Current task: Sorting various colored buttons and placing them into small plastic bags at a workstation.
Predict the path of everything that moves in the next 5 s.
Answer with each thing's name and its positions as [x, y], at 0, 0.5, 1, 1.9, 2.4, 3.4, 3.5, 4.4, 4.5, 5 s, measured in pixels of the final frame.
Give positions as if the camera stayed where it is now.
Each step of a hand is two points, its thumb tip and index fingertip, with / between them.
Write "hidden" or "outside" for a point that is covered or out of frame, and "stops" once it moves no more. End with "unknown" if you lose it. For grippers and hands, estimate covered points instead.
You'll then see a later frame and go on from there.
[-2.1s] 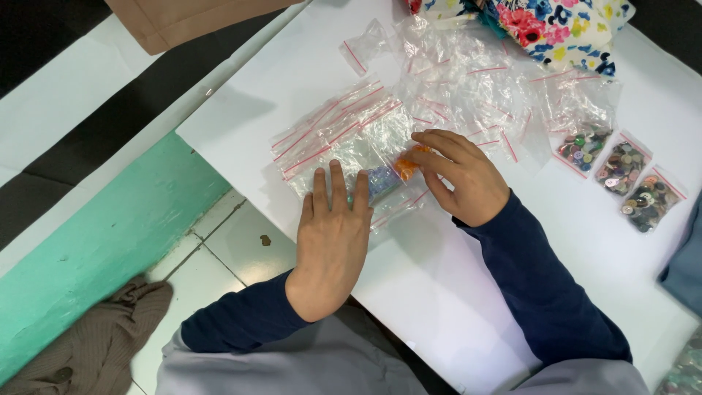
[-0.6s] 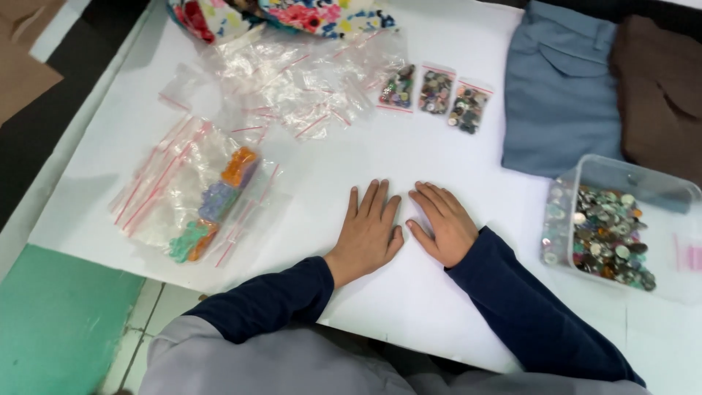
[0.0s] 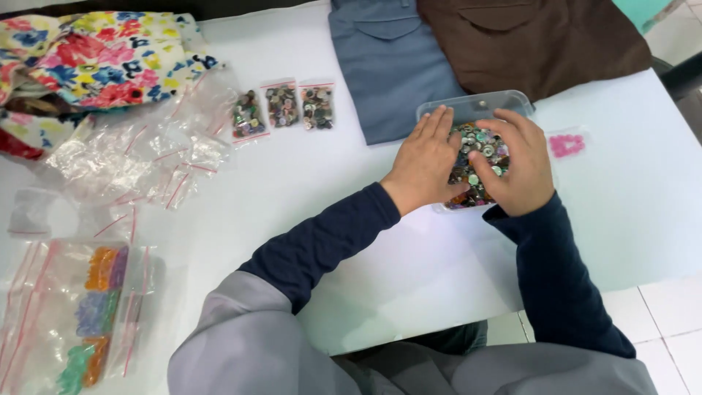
left hand: [464, 188]/[456, 136] [450, 187]/[445, 138] [443, 144]/[450, 131] [448, 183]/[448, 167] [442, 151]/[442, 152] [459, 184]/[444, 158] [456, 176]/[443, 163] [450, 152]/[454, 123] [443, 141]/[446, 138] [442, 157]/[438, 167]
right hand: [472, 151]/[481, 122] [449, 187]/[451, 133] [469, 155]/[466, 137] [452, 176]/[451, 140] [462, 159]/[461, 152] [465, 162]/[462, 144] [465, 159]/[462, 146] [461, 163]/[461, 144] [467, 156]/[464, 145] [476, 144]/[469, 136]

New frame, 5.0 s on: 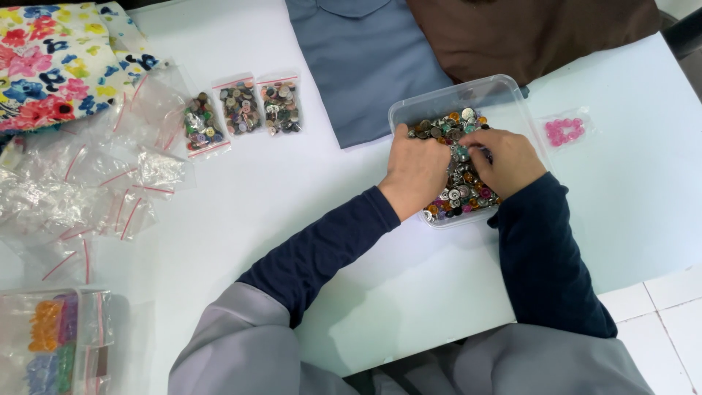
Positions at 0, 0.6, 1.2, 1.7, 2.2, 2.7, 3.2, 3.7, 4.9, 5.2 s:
teal translucent button: hidden hidden hidden [326, 183] [319, 200] [322, 203] [317, 204] hidden [307, 204] [307, 204]
left hand: [433, 166]/[429, 177] [422, 182]/[427, 183] [437, 163]/[433, 167] [320, 190]/[318, 182] [306, 207]/[304, 199] [309, 211]/[306, 201] [312, 213]/[307, 197] [356, 208]/[344, 182] [422, 163]/[425, 161] [422, 157]/[431, 150]
right hand: [471, 150]/[463, 141] [463, 164]/[461, 155] [493, 116]/[484, 108] [340, 249]/[335, 244] [330, 200]/[324, 192] [342, 199]/[329, 186] [338, 205]/[325, 187] [395, 202]/[396, 194] [452, 158]/[447, 137] [456, 139]/[451, 124]

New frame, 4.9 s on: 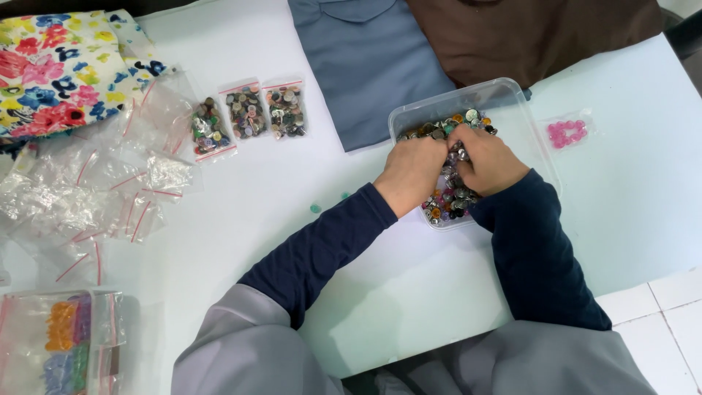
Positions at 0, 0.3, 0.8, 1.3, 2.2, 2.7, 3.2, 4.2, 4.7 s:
teal translucent button: hidden hidden hidden hidden hidden [300, 187] [275, 216] [278, 213] [280, 212]
left hand: [426, 165]/[429, 164] [427, 159]/[435, 152] [415, 166]/[437, 155] [425, 154]/[433, 157] [442, 137]/[449, 124] [300, 193]/[295, 184] [275, 221]/[273, 213] stops
right hand: [457, 160]/[451, 139] [460, 142]/[455, 126] [489, 148]/[484, 133] [452, 162]/[452, 155] [474, 154]/[466, 139] [336, 266]/[323, 269] [294, 216]/[295, 205] [325, 204]/[325, 194] [347, 200]/[340, 186]

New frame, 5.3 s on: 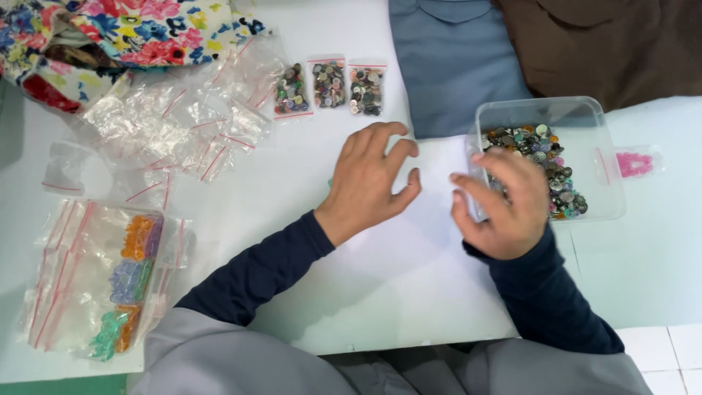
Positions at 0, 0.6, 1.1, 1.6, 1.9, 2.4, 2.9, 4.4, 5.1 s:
teal translucent button: hidden hidden hidden hidden hidden hidden hidden [536, 141] [445, 171]
left hand: [412, 171]/[412, 153] [485, 181]/[484, 191] [495, 160]/[498, 163] [488, 198]/[501, 164] [492, 188]/[503, 166] [512, 147]/[515, 140] [495, 165]/[504, 155] [528, 150]/[542, 135] [493, 98]/[490, 92]
right hand: [456, 192]/[455, 178] [512, 214]/[516, 178] [501, 174]/[516, 153] [554, 174]/[551, 158] [505, 225]/[520, 156] [525, 158]/[541, 117] [539, 185]/[543, 166] [492, 191]/[511, 191] [489, 188]/[494, 173]

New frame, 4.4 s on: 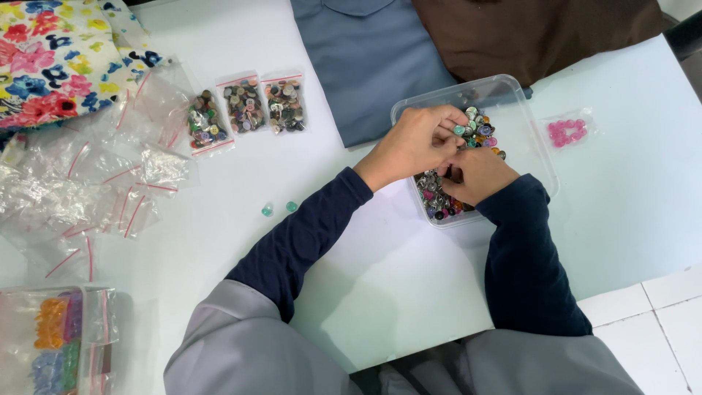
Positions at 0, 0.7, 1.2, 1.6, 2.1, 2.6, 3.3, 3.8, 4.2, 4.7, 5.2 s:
teal translucent button: [460, 131] [375, 177] [322, 207] [320, 206] [324, 202] stops
teal translucent button: hidden [414, 185] [344, 209] [347, 200] [352, 196] stops
left hand: [453, 142]/[464, 123] [396, 100]/[393, 93] [320, 212]/[324, 201] [323, 213]/[323, 179] [323, 209]/[329, 192] [329, 213]/[329, 187] [437, 190]/[439, 168] [424, 170]/[427, 169] [427, 166]/[431, 166] [433, 166]/[440, 154] [414, 159]/[420, 164]
right hand: [435, 183]/[454, 179] [415, 194]/[415, 178] [348, 208]/[344, 203] [348, 204]/[338, 183] [351, 200]/[344, 182] [348, 201]/[341, 183] [470, 167]/[470, 133] [463, 170]/[465, 147] [455, 173]/[462, 160] [464, 161]/[468, 141] [468, 145]/[463, 136]

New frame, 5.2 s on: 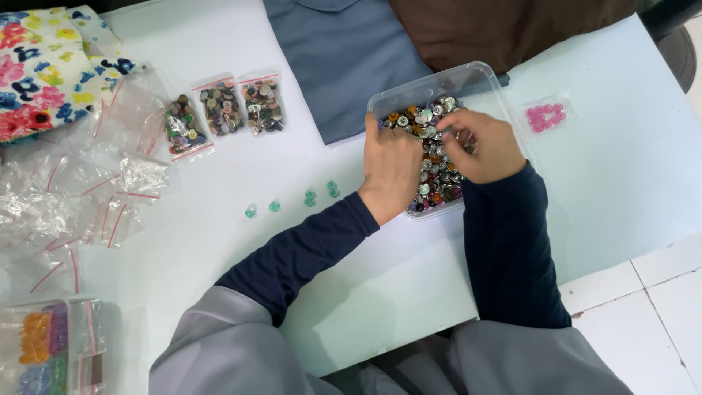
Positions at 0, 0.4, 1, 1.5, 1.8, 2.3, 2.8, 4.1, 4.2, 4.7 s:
teal translucent button: hidden hidden hidden hidden hidden [373, 115] [244, 212] hidden hidden [250, 221]
left hand: [393, 153]/[398, 157] [399, 158]/[399, 159] [392, 150]/[408, 107] [395, 157]/[398, 164] [400, 150]/[407, 148] [374, 120]/[375, 109] [249, 214]/[250, 205] [250, 223]/[255, 209] [253, 222]/[256, 209] [255, 223]/[248, 210]
right hand: [445, 136]/[438, 127] [448, 155]/[434, 133] [433, 138]/[426, 137] [432, 156]/[421, 156] [444, 135]/[436, 124] [465, 138]/[458, 124] [296, 245]/[285, 248] [283, 215]/[263, 208] stops

